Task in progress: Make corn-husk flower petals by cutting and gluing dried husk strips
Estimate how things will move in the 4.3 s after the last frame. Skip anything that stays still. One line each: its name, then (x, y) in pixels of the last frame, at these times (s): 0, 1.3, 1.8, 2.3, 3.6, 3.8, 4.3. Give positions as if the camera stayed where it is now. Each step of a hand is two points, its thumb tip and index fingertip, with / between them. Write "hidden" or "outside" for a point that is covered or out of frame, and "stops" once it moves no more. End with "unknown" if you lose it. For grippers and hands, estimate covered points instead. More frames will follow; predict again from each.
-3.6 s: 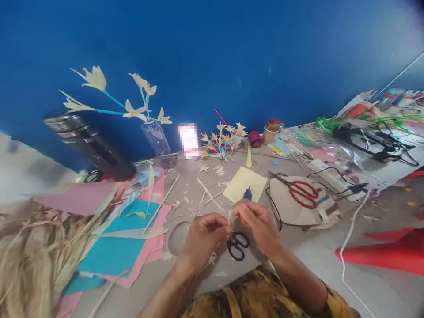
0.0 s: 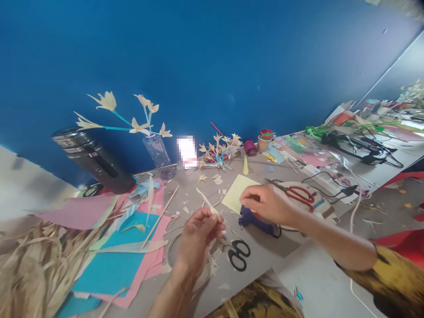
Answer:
pale corn-husk petal: (215, 213) (202, 207) (201, 221) (210, 256) (224, 230) (217, 231) (220, 228)
pale corn-husk petal: (218, 180) (213, 176) (209, 213) (214, 249) (232, 229) (231, 227) (227, 228)
left hand: (221, 215)/(214, 219) (208, 212)/(205, 216) (210, 225)/(205, 228) (216, 253)/(213, 258) (226, 238)/(220, 233) (223, 236)/(219, 238) (225, 234)/(219, 238)
right hand: (243, 201)/(243, 209) (219, 178)/(219, 180) (219, 213)/(220, 218) (217, 249)/(221, 253) (230, 229)/(232, 236) (231, 224)/(233, 232) (226, 227)/(230, 238)

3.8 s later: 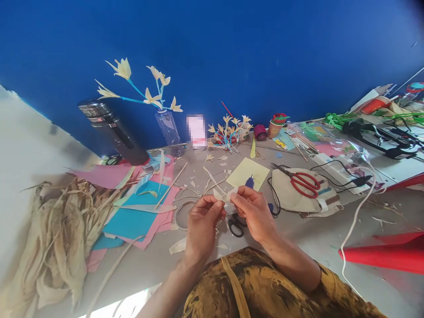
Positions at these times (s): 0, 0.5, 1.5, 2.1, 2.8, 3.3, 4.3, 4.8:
blue hot glue gun: (250, 184) (250, 184) (250, 184) (250, 184) (250, 184) (250, 184) (255, 191) (277, 177)
pale corn-husk petal: (218, 195) (221, 194) (218, 197) (219, 196) (220, 197) (231, 204) (233, 179) (237, 171)
pale corn-husk petal: (231, 194) (227, 194) (225, 197) (229, 196) (233, 199) (235, 211) (238, 184) (241, 176)
left hand: (223, 202)/(219, 204) (225, 201)/(220, 204) (224, 204)/(220, 209) (225, 204)/(223, 208) (224, 203)/(220, 205) (234, 209)/(229, 211) (237, 182)/(232, 183) (241, 174)/(236, 176)
right hand: (231, 194)/(233, 202) (226, 196)/(230, 206) (227, 204)/(227, 207) (229, 199)/(232, 208) (236, 202)/(238, 210) (236, 211)/(239, 218) (258, 199)/(256, 196) (271, 188)/(267, 183)

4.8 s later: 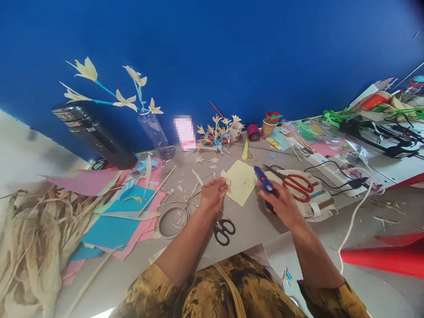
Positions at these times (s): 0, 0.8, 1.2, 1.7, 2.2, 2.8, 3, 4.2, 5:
blue hot glue gun: (264, 182) (247, 198) (246, 199) (246, 199) (241, 196) (227, 196) stops
pale corn-husk petal: (224, 176) (221, 176) (222, 176) (222, 176) (222, 172) (233, 196) (230, 200) (225, 192) (223, 195)
pale corn-husk petal: (227, 181) (225, 181) (225, 181) (225, 180) (221, 188) (235, 197) (234, 196) (229, 191) (229, 195)
left hand: (228, 179)/(223, 181) (228, 180)/(227, 182) (228, 180)/(227, 182) (228, 178)/(225, 181) (225, 178)/(222, 179) (232, 200)/(231, 202) (230, 200)/(227, 202) (223, 197)/(223, 196) (224, 199)/(223, 207)
right hand: (260, 193)/(257, 187) (250, 210)/(248, 211) (249, 211)/(251, 215) (249, 212)/(252, 216) (249, 206)/(247, 198) (234, 200)/(237, 204) (233, 202)/(237, 207) (231, 193)/(234, 197) (227, 199)/(229, 203)

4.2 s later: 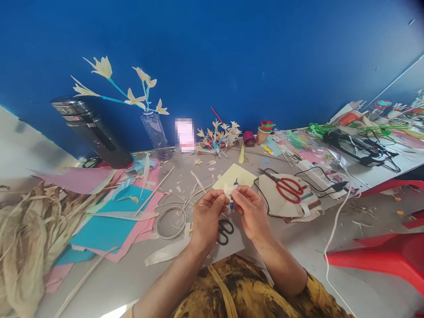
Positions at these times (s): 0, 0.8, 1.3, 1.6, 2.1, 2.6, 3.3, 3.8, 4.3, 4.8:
pale corn-husk petal: (227, 191) (225, 193) (228, 198) (225, 197) (225, 196) (216, 194) (206, 189) (208, 191) (209, 194) (207, 190)
pale corn-husk petal: (231, 190) (231, 193) (234, 193) (232, 193) (230, 192) (221, 193) (213, 190) stops
left hand: (226, 195)/(225, 195) (227, 197)/(225, 205) (223, 197)/(227, 200) (225, 199)/(223, 205) (225, 200)/(222, 202) (216, 199)/(214, 203) (207, 196)/(207, 200) stops
right hand: (233, 191)/(235, 195) (229, 197)/(231, 201) (230, 194)/(233, 199) (229, 196)/(230, 200) (227, 199)/(228, 202) (218, 199)/(219, 203) (213, 197)/(212, 201) (213, 198)/(212, 200) (213, 200)/(210, 197) (214, 202)/(210, 197)

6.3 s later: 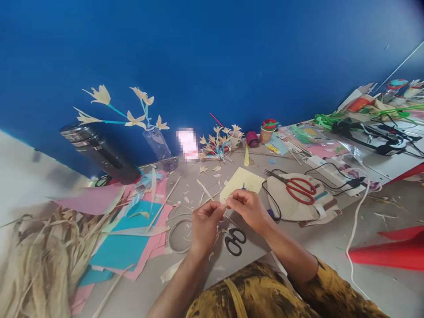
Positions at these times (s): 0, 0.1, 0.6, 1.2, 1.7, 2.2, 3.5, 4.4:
pale corn-husk petal: (223, 202) (223, 202) (225, 188) (235, 189) (228, 190) (219, 196) stops
pale corn-husk petal: (226, 203) (226, 203) (227, 192) (236, 194) (230, 193) (221, 200) hidden hidden
small corn-husk petal: (217, 169) (217, 169) (217, 169) (218, 165) (218, 156) (212, 202) (210, 200) (210, 205)
left hand: (225, 204)/(224, 213) (223, 202)/(225, 208) (205, 196)/(208, 196) (218, 168)/(219, 168) (218, 159)/(217, 158) (214, 205)/(209, 200) (213, 200)/(210, 197) (215, 201)/(211, 199)
right hand: (227, 198)/(230, 207) (227, 197)/(230, 206) (230, 186)/(230, 192) (240, 185)/(239, 191) (232, 189)/(232, 194) (221, 195)/(219, 201) (219, 185)/(224, 199) (221, 197)/(223, 200)

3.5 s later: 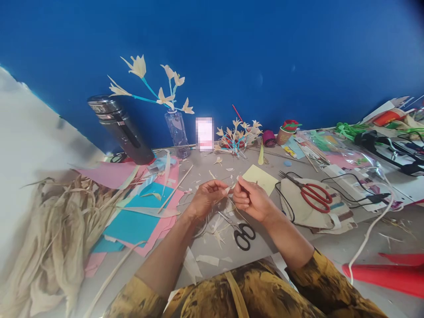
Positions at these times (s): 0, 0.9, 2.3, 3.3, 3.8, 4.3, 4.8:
pale corn-husk petal: (233, 187) (234, 189) (227, 197) (231, 193) stops
right hand: (238, 176)/(240, 192) (237, 189)/(237, 192) (225, 204)/(230, 197) (235, 196)/(232, 195) (232, 195)/(234, 200) (235, 192)/(235, 200) (235, 191)/(237, 198)

